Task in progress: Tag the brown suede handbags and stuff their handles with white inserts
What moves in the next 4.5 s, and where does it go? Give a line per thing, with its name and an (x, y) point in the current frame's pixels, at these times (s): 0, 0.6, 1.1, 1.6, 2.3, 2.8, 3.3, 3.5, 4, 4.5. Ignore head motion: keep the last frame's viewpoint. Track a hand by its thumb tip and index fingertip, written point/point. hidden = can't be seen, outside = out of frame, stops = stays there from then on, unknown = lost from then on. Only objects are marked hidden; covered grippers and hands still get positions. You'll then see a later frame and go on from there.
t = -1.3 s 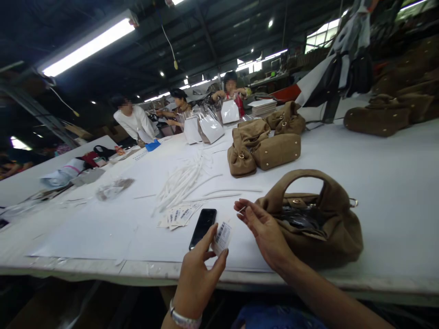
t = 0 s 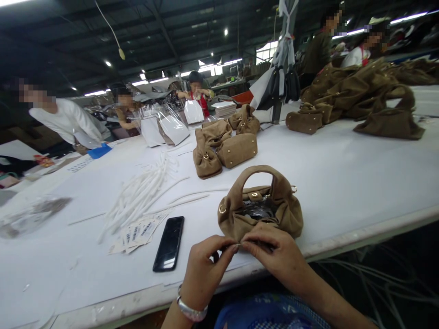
brown suede handbag: (261, 208) (265, 217) (266, 223) (263, 216) stops
white paper hang tag: (248, 247) (274, 250) (272, 260) (269, 272) (247, 274) (277, 251) (264, 246) stops
thin white tag string: (239, 243) (250, 226) (242, 231) (240, 238) (238, 242) (243, 237) stops
left hand: (237, 248)/(239, 246) (228, 220)/(228, 212) (236, 233)/(233, 223) (236, 245)/(233, 236) (241, 257)/(240, 249) (248, 261)/(246, 254) (255, 262)/(250, 254) (254, 261)/(249, 251) (255, 252)/(250, 246) (256, 249)/(250, 247)
right hand: (242, 244)/(239, 245) (260, 230)/(258, 230) (252, 234)/(249, 230) (271, 251)/(263, 241) (249, 277)/(242, 266) (288, 267)/(273, 254) (269, 251)/(262, 243) (269, 251)/(263, 246) (262, 252)/(260, 250) (262, 253)/(258, 249)

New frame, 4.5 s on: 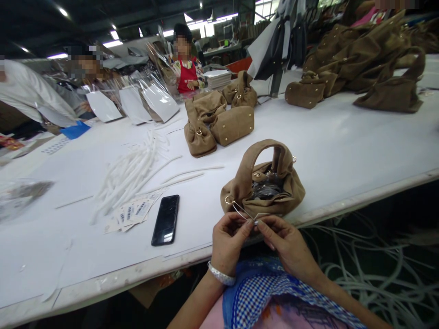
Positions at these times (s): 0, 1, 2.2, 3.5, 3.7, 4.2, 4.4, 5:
brown suede handbag: (263, 186) (263, 186) (268, 188) (265, 194) (264, 191) (263, 195) (263, 195) (263, 190)
white paper hang tag: (262, 220) (259, 216) (269, 185) (270, 199) (271, 201) hidden hidden hidden
thin white tag string: (241, 211) (241, 211) (246, 195) hidden hidden hidden hidden hidden
left hand: (253, 221)/(247, 219) (248, 233)/(253, 219) (268, 214)/(281, 203) (264, 212)/(269, 214) (256, 212)/(265, 208) (253, 212)/(261, 209) (255, 205)/(258, 203) (260, 202)/(255, 201)
right hand: (258, 225)/(254, 221) (255, 221)/(252, 220) (290, 190)/(274, 186) unknown

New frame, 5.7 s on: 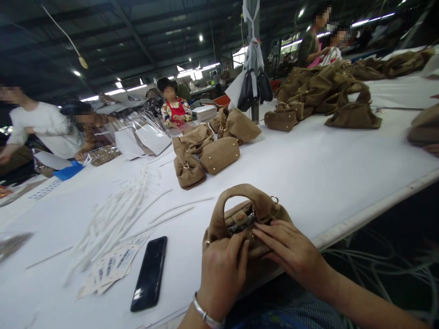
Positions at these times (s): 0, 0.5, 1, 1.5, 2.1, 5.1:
brown suede handbag: (247, 233) (248, 242) (251, 244) (252, 248) (250, 249) (248, 257)
left hand: (242, 243)/(245, 242) (241, 214)/(238, 202) unknown
right hand: (268, 247)/(256, 232) (265, 245)/(255, 233) (268, 244)/(258, 235) (264, 248)/(259, 239) (259, 244)/(257, 240) (243, 205)/(237, 196)

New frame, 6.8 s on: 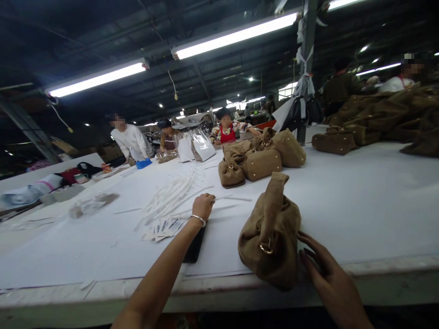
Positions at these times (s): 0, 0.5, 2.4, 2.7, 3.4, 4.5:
brown suede handbag: (270, 236) (277, 243) (269, 220) (268, 229) (270, 227) (272, 243)
white handle insert strip: (228, 197) (252, 145) (288, 211) (290, 209) (292, 217) (270, 187)
left hand: (218, 201)/(218, 199) (287, 174)/(273, 156) (274, 190)/(270, 171) (265, 200)/(273, 187) (268, 197)/(276, 195) (273, 195)/(273, 192)
right hand: (303, 252)/(299, 236) (284, 216)/(290, 187) (283, 196)/(272, 189) (272, 197)/(266, 193) (308, 201)/(291, 212) (279, 223)/(266, 224)

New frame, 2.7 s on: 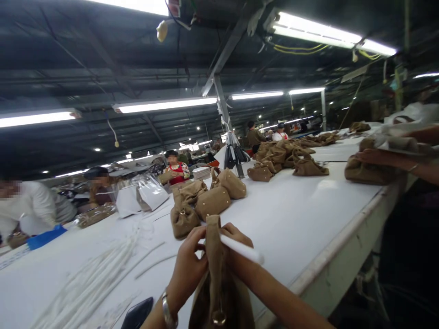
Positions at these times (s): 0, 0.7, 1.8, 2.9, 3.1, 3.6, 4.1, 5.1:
brown suede handbag: (219, 283) (220, 280) (222, 302) (221, 309) (223, 313) (221, 307) (209, 304) (201, 180)
white handle insert strip: (237, 247) (234, 261) (216, 231) (211, 233) (210, 234) (208, 229) hidden hidden
left hand: (210, 248)/(214, 232) (212, 244)/(218, 239) (211, 242)/(214, 237) (212, 263)/(211, 257) (210, 266)/(209, 261) (213, 233)/(213, 245) (195, 253)/(200, 242) (201, 178)/(199, 177)
right hand: (217, 241)/(212, 238) (232, 242)/(224, 259) (225, 272)/(213, 279) (214, 273)/(201, 271) (219, 280)/(202, 282) (230, 255)/(219, 257) (225, 254)/(217, 240) (264, 248)/(258, 252)

